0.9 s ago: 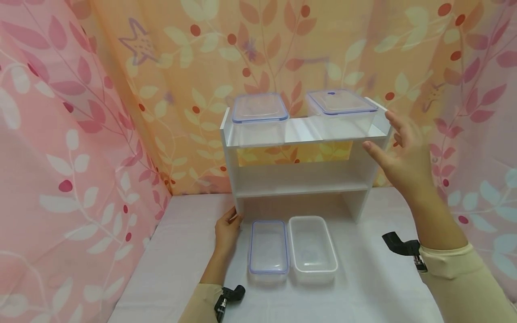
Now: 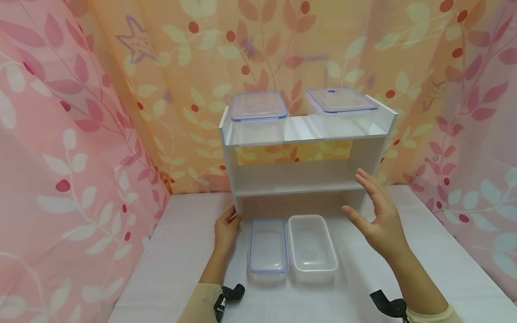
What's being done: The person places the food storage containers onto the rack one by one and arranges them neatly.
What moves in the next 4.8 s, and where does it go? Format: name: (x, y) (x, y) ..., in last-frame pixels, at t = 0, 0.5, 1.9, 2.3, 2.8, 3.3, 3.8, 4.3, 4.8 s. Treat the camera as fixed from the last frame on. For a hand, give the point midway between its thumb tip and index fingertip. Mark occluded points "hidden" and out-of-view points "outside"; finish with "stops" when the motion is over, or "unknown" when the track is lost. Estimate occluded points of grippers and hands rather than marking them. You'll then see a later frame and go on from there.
right hand: (352, 195) (338, 221) (324, 250) (322, 254) (320, 258) stops

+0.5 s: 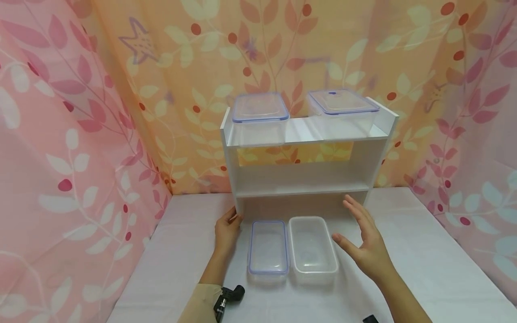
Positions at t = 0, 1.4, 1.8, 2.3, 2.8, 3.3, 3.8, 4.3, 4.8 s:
right hand: (339, 222) (324, 252) (323, 256) (320, 260) (319, 260) (319, 260) stops

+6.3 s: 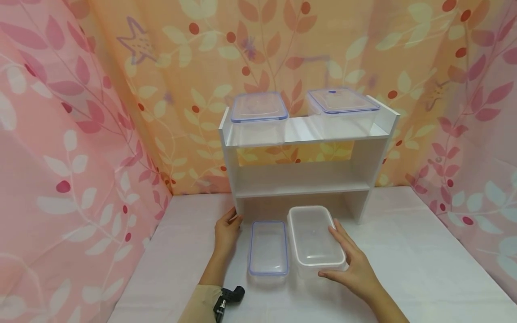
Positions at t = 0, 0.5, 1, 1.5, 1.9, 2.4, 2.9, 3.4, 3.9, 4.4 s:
clear container with white-rimmed lid: (316, 240) (314, 238) (310, 234) (305, 229) (300, 224) (294, 217) (287, 208) (284, 198) (280, 189) (275, 183)
right hand: (324, 253) (323, 250) (320, 247) (315, 241) (311, 235) (303, 227) (296, 216) (292, 205) (287, 194) (283, 187)

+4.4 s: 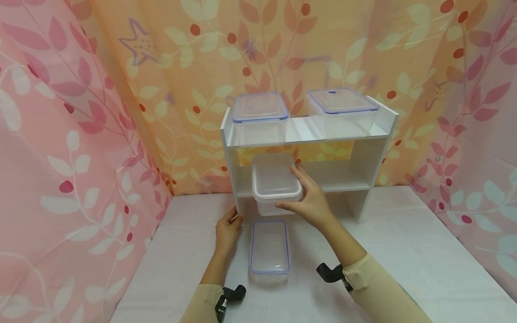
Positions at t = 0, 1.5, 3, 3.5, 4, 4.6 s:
clear container with white-rimmed lid: (276, 182) (264, 175) (260, 171) stops
right hand: (283, 186) (269, 174) (267, 169) (272, 172) (277, 179) (280, 196)

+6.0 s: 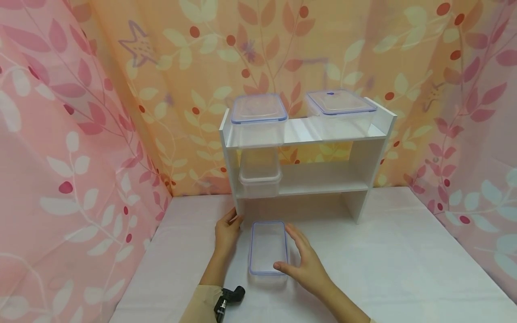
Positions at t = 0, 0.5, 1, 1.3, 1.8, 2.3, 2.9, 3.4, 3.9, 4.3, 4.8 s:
small clear container with blue-rimmed lid: (268, 251) (268, 251) (268, 251) (268, 251) (268, 252) (268, 252) (269, 252) (270, 251) (272, 249) (273, 245) (281, 241)
right hand: (280, 246) (276, 257) (274, 261) (273, 264) (271, 265) (272, 264) (272, 264) (273, 264) (277, 261) (281, 257) (289, 253)

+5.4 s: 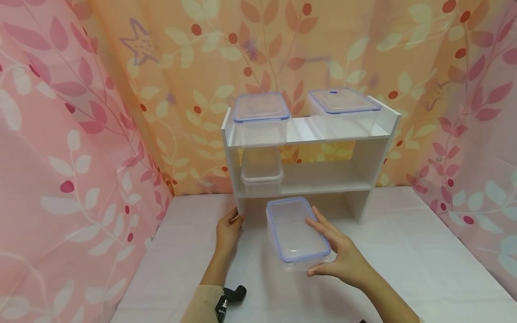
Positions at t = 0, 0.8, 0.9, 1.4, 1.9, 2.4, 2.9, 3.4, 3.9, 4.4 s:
small clear container with blue-rimmed lid: (297, 235) (322, 225) (326, 223) (340, 210) (344, 198) (344, 190) (343, 183) (341, 177) (339, 172) (336, 171)
right hand: (308, 249) (335, 240) (339, 238) (352, 222) (357, 211) (357, 200) (354, 191) (352, 181) (349, 177) (345, 174)

